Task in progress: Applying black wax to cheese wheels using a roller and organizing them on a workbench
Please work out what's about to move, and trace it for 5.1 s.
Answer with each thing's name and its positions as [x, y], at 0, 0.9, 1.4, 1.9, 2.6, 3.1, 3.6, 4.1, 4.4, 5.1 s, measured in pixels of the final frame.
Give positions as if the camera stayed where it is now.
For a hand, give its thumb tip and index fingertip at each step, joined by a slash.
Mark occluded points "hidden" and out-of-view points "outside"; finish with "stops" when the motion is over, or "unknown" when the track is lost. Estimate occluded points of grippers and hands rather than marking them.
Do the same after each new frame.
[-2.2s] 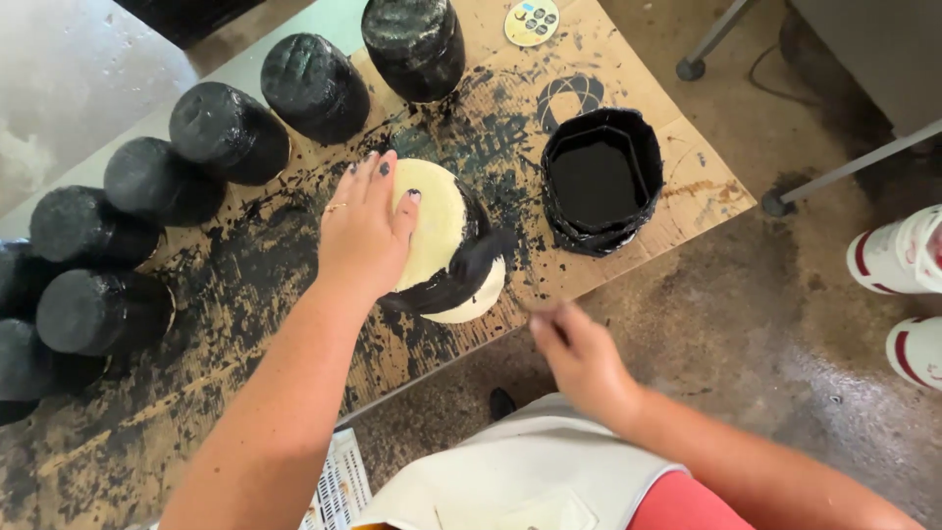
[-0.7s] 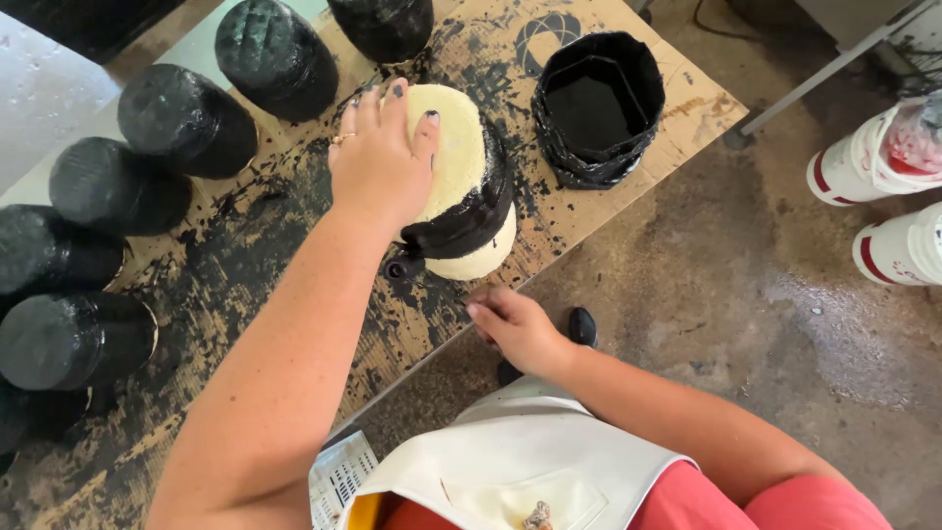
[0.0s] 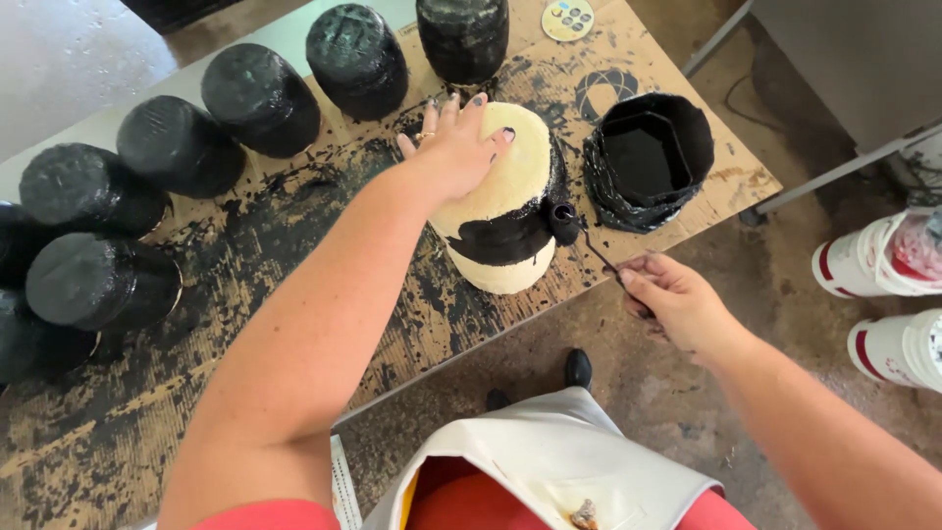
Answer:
small black paint roller: [574, 231] [602, 206] [705, 189] [731, 137] [655, 141] [644, 153] [689, 124] [537, 184] [567, 180] [519, 212]
left hand: [504, 129]/[479, 93] [519, 124]/[488, 102] [584, 127]/[540, 119] [596, 96]/[546, 69] [579, 142]/[575, 82] [553, 145]/[518, 86] [480, 206]/[474, 162] [426, 294]/[421, 240] [407, 319]/[404, 265] [453, 201]/[467, 170]
right hand: [628, 274]/[616, 277] [669, 244]/[658, 239] [738, 241]/[725, 236] [776, 184]/[753, 180] [692, 158]/[688, 155] [679, 176]/[671, 172] [741, 170]/[733, 170] [631, 185]/[619, 196] [658, 176]/[640, 180] [608, 226]/[597, 215]

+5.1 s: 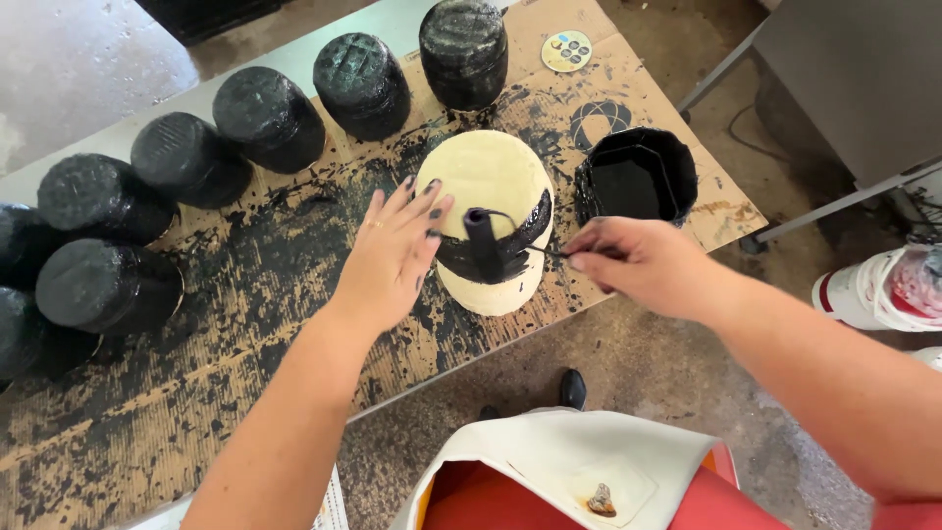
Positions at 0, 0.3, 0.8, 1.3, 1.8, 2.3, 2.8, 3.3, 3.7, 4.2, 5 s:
small black paint roller: [497, 243] [569, 200] [496, 269] [570, 214] [510, 284] [564, 223] [547, 272] [527, 285] [442, 249] [486, 270] [565, 245]
left hand: [432, 231]/[451, 201] [443, 220]/[454, 204] [438, 214]/[452, 203] [440, 218]/[453, 206] [439, 215]/[452, 205] [444, 224]/[448, 206] [449, 231]/[453, 207] [444, 233]/[452, 205] [415, 191]/[435, 209] [415, 181]/[440, 211] [448, 186]/[442, 216]
right hand: [581, 260]/[571, 249] [644, 218]/[635, 210] [563, 306]/[555, 292] [631, 256]/[628, 245] [570, 322]/[566, 314] [597, 284]/[596, 277] [575, 325]/[579, 322] [558, 342]/[558, 332] [496, 319]/[495, 304] [534, 326]/[536, 310] [600, 300]/[602, 291]

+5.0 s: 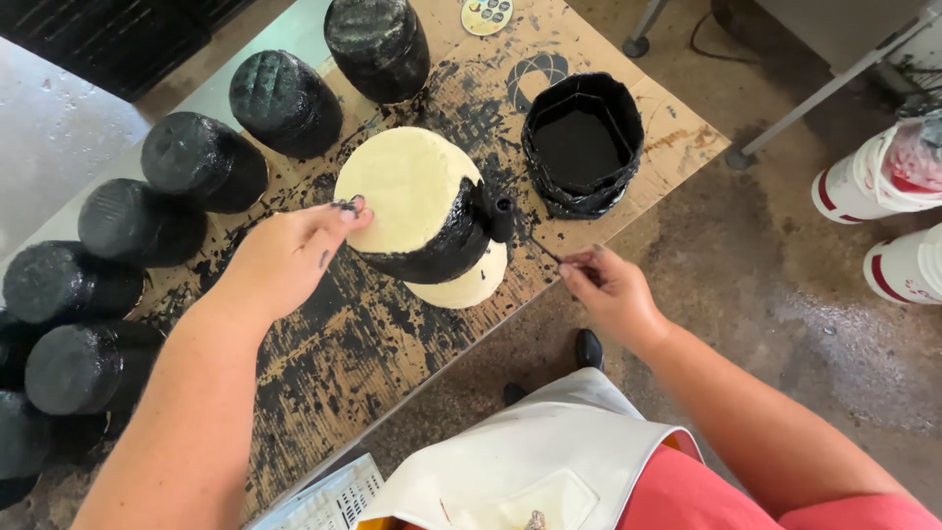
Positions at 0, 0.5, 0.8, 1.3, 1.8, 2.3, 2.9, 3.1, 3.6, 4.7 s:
pale cheese wheel partly coated in black wax: [412, 203] [416, 210] [426, 220] [423, 210] [416, 215] [413, 215] [424, 198] [415, 207] stops
small black paint roller: [512, 225] [531, 178] [528, 203] [494, 270] [590, 126] [595, 123] [598, 96] [534, 128] [417, 236] [500, 191]
left hand: [344, 207]/[360, 234] [424, 142]/[387, 120] [441, 175]/[435, 133] [441, 168]/[439, 115] [427, 177]/[392, 123] [425, 145]/[378, 133] [434, 151]/[414, 99] [361, 144]/[346, 94] [291, 303]/[285, 239] [365, 263]/[372, 211]
right hand: [560, 273]/[560, 263] [577, 224]/[570, 211] [574, 234]/[567, 226] [556, 304]/[551, 299] [632, 156]/[630, 151] [636, 146]/[630, 141] [655, 135]/[649, 133] [622, 145]/[608, 147] [505, 217]/[497, 219] [582, 199]/[572, 188]

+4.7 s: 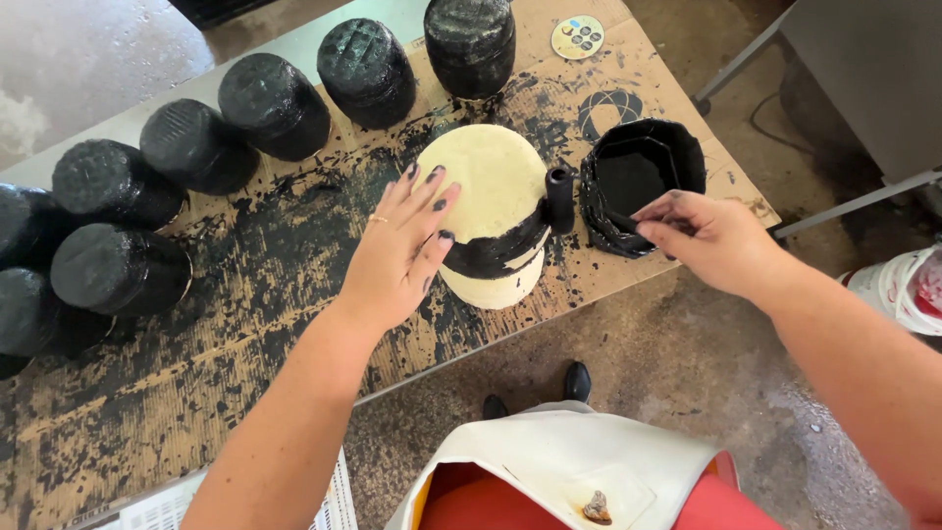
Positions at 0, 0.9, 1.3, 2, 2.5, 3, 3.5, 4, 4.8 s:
pale cheese wheel partly coated in black wax: [483, 199] [487, 185] [490, 183] [483, 206] [486, 215] [519, 237] [514, 233] [485, 216] [478, 170]
small black paint roller: [571, 205] [569, 230] [519, 276] [624, 187] [579, 178] [561, 164] [569, 172] [542, 146] [577, 177]
cream-white round stand: [493, 284] [493, 284] [493, 284] [493, 284] [503, 302] hidden hidden hidden [486, 271]
left hand: [445, 236]/[458, 190] [463, 208]/[484, 187] [467, 198]/[485, 182] [395, 245]/[388, 239] [415, 254]/[436, 258] [442, 224]/[465, 229] [442, 188]/[461, 192] [427, 189]/[448, 192] [492, 120]/[480, 92]
right hand: [649, 233]/[641, 220] [631, 268]/[632, 255] [594, 292]/[584, 278] [651, 251]/[650, 236] [576, 243]/[578, 230] [538, 211]/[533, 199] [529, 222]/[520, 211] [544, 199]/[527, 191] [615, 229]/[599, 221]

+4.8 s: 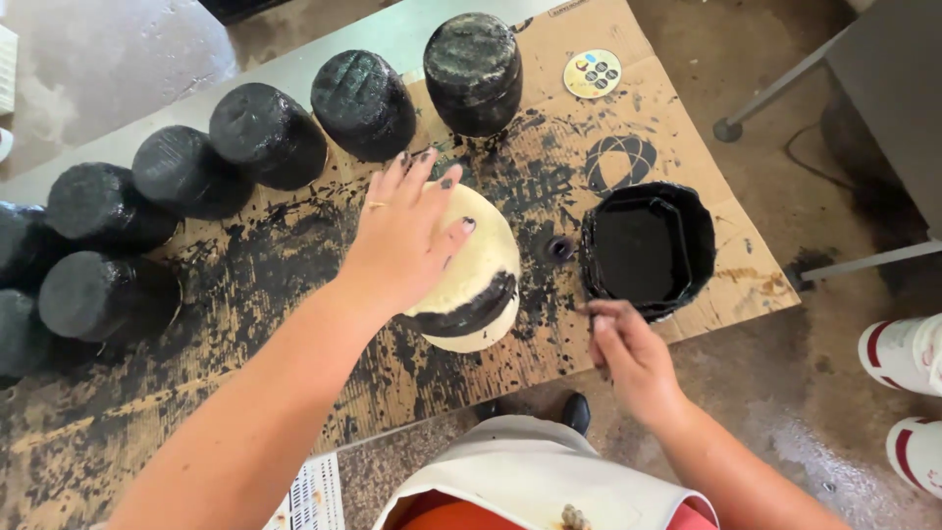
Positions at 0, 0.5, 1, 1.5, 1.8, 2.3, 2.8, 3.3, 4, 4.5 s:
pale cheese wheel partly coated in black wax: [449, 259] [447, 264] [449, 264] [452, 260] [452, 260] [454, 260] [452, 260] [451, 262] [459, 285] [448, 279]
small black paint roller: [565, 259] [506, 305] [505, 326] [510, 316] [532, 281] [513, 314] [496, 341] [518, 339] [664, 220] [676, 244]
left hand: [461, 217]/[453, 179] [466, 208]/[450, 181] [466, 209]/[452, 179] [468, 212]/[454, 175] [470, 212]/[456, 170] [468, 206]/[457, 168] [473, 211]/[458, 169] [472, 213]/[457, 176] [489, 274]/[495, 219] [504, 231]/[480, 190]
right hand: [602, 322]/[586, 310] [564, 366]/[547, 346] [555, 389]/[546, 385] [556, 366]/[548, 401] [557, 337]/[552, 381] [544, 361]/[544, 406] [540, 379]/[552, 421] [572, 374]/[587, 423] [706, 285]/[685, 314] [716, 291]/[720, 286]

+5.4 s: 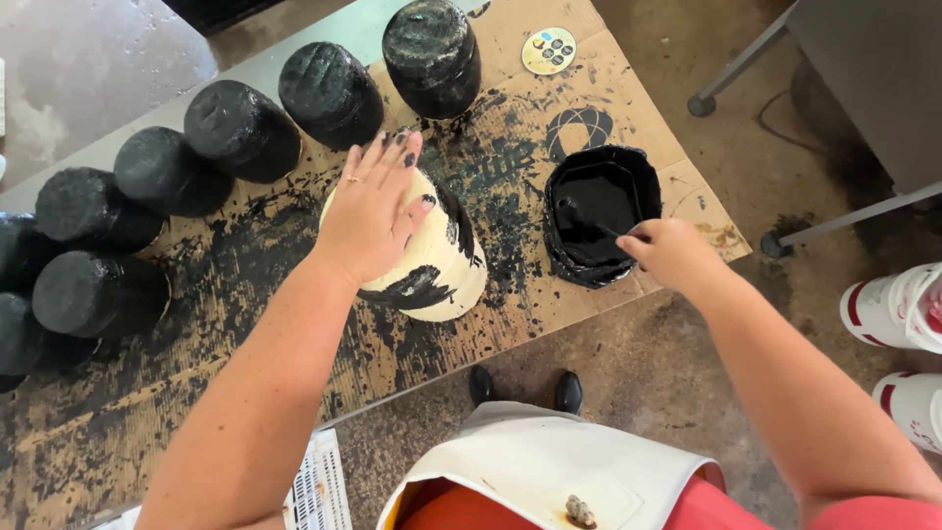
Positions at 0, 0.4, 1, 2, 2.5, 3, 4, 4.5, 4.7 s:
small black paint roller: [581, 216] [618, 206] [495, 183] [455, 227] [443, 272] [428, 283] [467, 241] [411, 308] [466, 271]
left hand: [429, 195]/[418, 144] [395, 208]/[377, 168] [375, 352]/[365, 310] [316, 386]/[318, 347] [320, 286]/[340, 252] [357, 247]/[363, 250] [358, 249]/[374, 231] [351, 243]/[370, 236] [351, 244]/[372, 233]
right hand: [623, 246]/[629, 243] [660, 241]/[663, 234] [586, 198]/[570, 193] [525, 241]/[522, 231] [513, 299]/[508, 282] [507, 307]/[500, 296] [532, 280]/[530, 268] [477, 347]/[471, 336] [529, 309]/[529, 295]

